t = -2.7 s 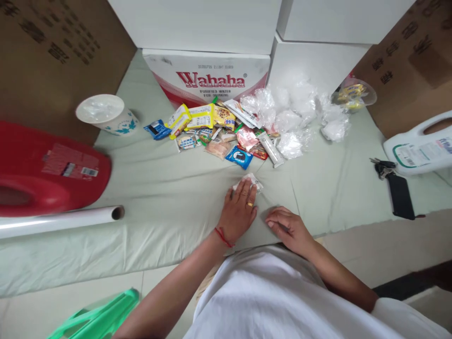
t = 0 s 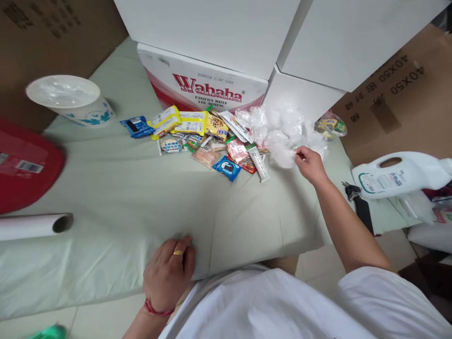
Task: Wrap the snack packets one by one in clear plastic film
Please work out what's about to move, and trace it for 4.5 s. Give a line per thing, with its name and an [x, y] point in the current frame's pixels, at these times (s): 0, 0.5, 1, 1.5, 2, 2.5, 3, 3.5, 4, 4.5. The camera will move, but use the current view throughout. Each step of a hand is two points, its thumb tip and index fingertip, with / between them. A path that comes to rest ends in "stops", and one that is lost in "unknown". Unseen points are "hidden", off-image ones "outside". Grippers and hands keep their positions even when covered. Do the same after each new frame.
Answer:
clear plastic film piece: [284, 155] [265, 185] [290, 185] [297, 195] [255, 202] [253, 200] [260, 195] [260, 201] [257, 204] [251, 193]
crumpled clear plastic film: [278, 144] [263, 176] [274, 174] [287, 164] stops
left hand: [187, 244]/[191, 241] [273, 192]/[262, 182] [275, 177]/[269, 177] [289, 185]/[278, 189] [258, 198]/[253, 201] [249, 192]/[247, 201] [245, 190]/[239, 196] [262, 216]/[253, 199] [249, 197]/[248, 203] [231, 186]/[232, 192]
right hand: [294, 155]/[294, 157] [280, 189]/[279, 192] [303, 193]/[302, 194] [308, 201]/[306, 202] [267, 213]/[259, 212] [263, 212]/[258, 208] [276, 199]/[279, 201] [277, 197]/[278, 200] [276, 197]/[275, 202] [262, 202]/[265, 202]

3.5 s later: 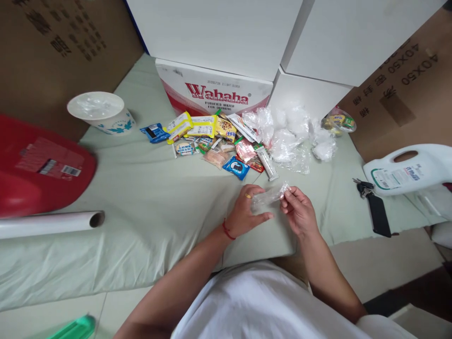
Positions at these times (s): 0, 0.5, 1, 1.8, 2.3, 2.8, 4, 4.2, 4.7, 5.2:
clear plastic film piece: [268, 198] [266, 200] [259, 190] [263, 183] [261, 191] [263, 195] [260, 204] [257, 205] [255, 201] [264, 201]
left hand: [271, 211]/[262, 195] [258, 194]/[257, 200] [240, 184]/[241, 190] [260, 198]/[257, 199] [246, 193]/[247, 188] [237, 187]/[233, 183] [251, 190]/[254, 195] [253, 192]/[254, 183] [248, 186]/[245, 185] [237, 179]/[230, 179]
right hand: [286, 192]/[286, 196] [284, 193]/[283, 198] [271, 198]/[273, 199] [283, 192]/[289, 185] [285, 192]/[286, 193] [298, 217]/[295, 217] [271, 191]/[264, 190] [269, 191]/[262, 190] [273, 187]/[267, 187] [292, 193]/[291, 193]

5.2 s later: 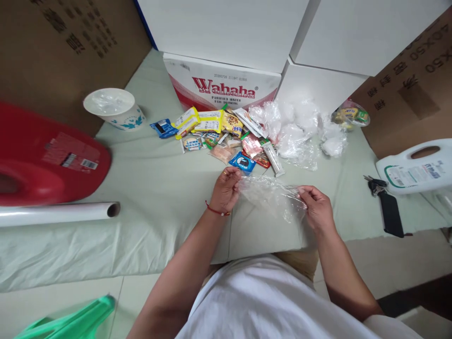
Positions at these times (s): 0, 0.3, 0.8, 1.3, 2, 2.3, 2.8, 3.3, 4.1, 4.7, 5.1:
clear plastic film piece: [270, 197] [273, 197] [263, 199] [258, 214] [257, 222] [257, 220] [247, 225] [250, 217] [253, 218] [247, 218] [246, 220]
blue snack packet: [242, 162] [242, 162] [242, 162] [242, 162] [242, 162] [242, 162] [242, 162] [242, 162] [242, 162] [239, 161] [251, 171]
left hand: [243, 174]/[236, 174] [240, 172]/[233, 173] [249, 177]/[241, 175] [260, 226]/[248, 214] [230, 203]/[223, 213] [245, 207]/[231, 219] [229, 222]/[211, 205] [219, 187]/[216, 203] [229, 202]/[229, 186] [227, 205]/[227, 184] [227, 204]/[226, 183]
right hand: [299, 189]/[297, 189] [307, 197]/[306, 197] [287, 211]/[280, 200] [272, 208]/[271, 211] [292, 221]/[293, 216] [269, 217]/[274, 197] [257, 192]/[258, 199] [277, 192]/[278, 201] [283, 195]/[281, 199] [240, 169]/[245, 158] [248, 181]/[249, 166]

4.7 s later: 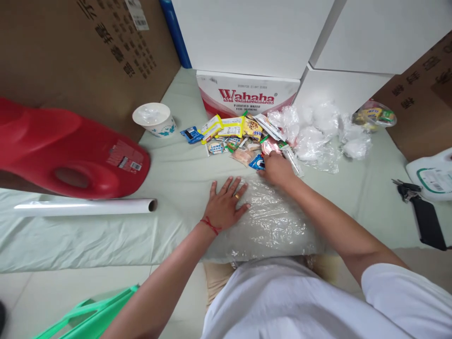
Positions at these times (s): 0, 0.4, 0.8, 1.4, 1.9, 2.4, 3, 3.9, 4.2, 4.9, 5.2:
clear plastic film piece: [267, 218] [266, 220] [263, 220] [250, 227] [261, 222] [266, 215] [272, 204] [267, 197] [266, 197] [255, 202] [250, 207]
blue snack packet: [258, 163] [271, 172] [260, 205] [260, 207] [260, 207] [260, 207] hidden hidden hidden hidden hidden
blue snack packet: [191, 135] [191, 135] [191, 135] [225, 161] [259, 187] [260, 203] [261, 204] [261, 204] [261, 204] [259, 205] [255, 209]
left hand: [248, 205]/[247, 185] [248, 204]/[246, 184] [247, 200]/[246, 182] [245, 201]/[245, 184] [245, 201]/[245, 183] [241, 202]/[240, 182] [244, 227]/[244, 212] [227, 202]/[226, 214] [230, 201]/[225, 191] [240, 193]/[239, 181] [227, 198]/[234, 193]
right hand: [259, 171]/[264, 160] [269, 182]/[270, 167] [258, 211]/[254, 194] unknown

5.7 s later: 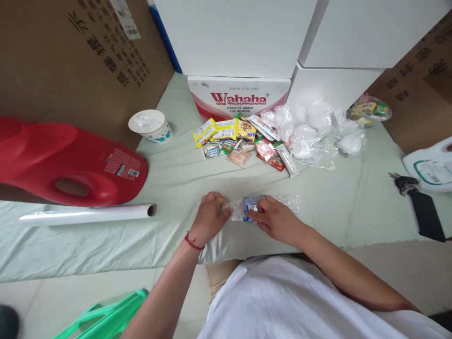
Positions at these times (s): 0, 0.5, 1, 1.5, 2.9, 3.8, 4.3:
clear plastic film piece: [249, 208] [275, 204] [277, 205] [256, 202] [279, 194] [382, 124] hidden
blue snack packet: hidden hidden hidden hidden [275, 199] [385, 136] hidden
blue snack packet: [252, 208] [259, 206] [260, 206] [251, 204] [274, 194] [385, 125] hidden
left hand: [231, 209]/[228, 209] [263, 219]/[269, 206] [262, 220]/[270, 205] [261, 221]/[262, 211] [273, 187]/[269, 184] [286, 185]/[286, 186] [288, 189]/[290, 189]
right hand: [256, 219]/[247, 216] [291, 194]/[283, 191] [291, 198]/[293, 198] [256, 202]/[258, 206] [299, 203]/[288, 189] [384, 128]/[385, 128] unknown

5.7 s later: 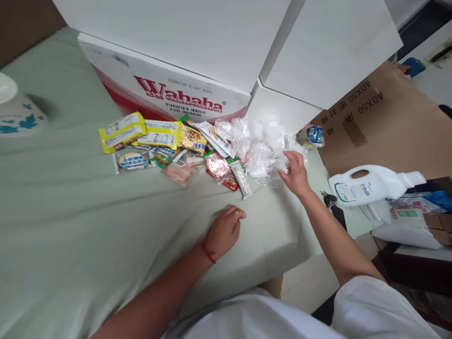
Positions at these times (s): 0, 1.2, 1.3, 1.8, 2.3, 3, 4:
clear plastic film piece: [260, 160] [248, 212] [247, 216] [251, 218] [256, 214] [243, 219] [236, 220]
left hand: [235, 220]/[246, 220] [243, 215]/[235, 218] [245, 216]/[235, 220] [228, 198]/[225, 213] [228, 198]/[235, 205] [235, 225]/[231, 224] [239, 216]/[232, 216]
right hand: [278, 169]/[280, 157] [254, 221]/[257, 208] [250, 223]/[251, 209] [269, 214]/[272, 214] [276, 211]/[279, 212] [260, 212]/[265, 199] [252, 208]/[249, 205]

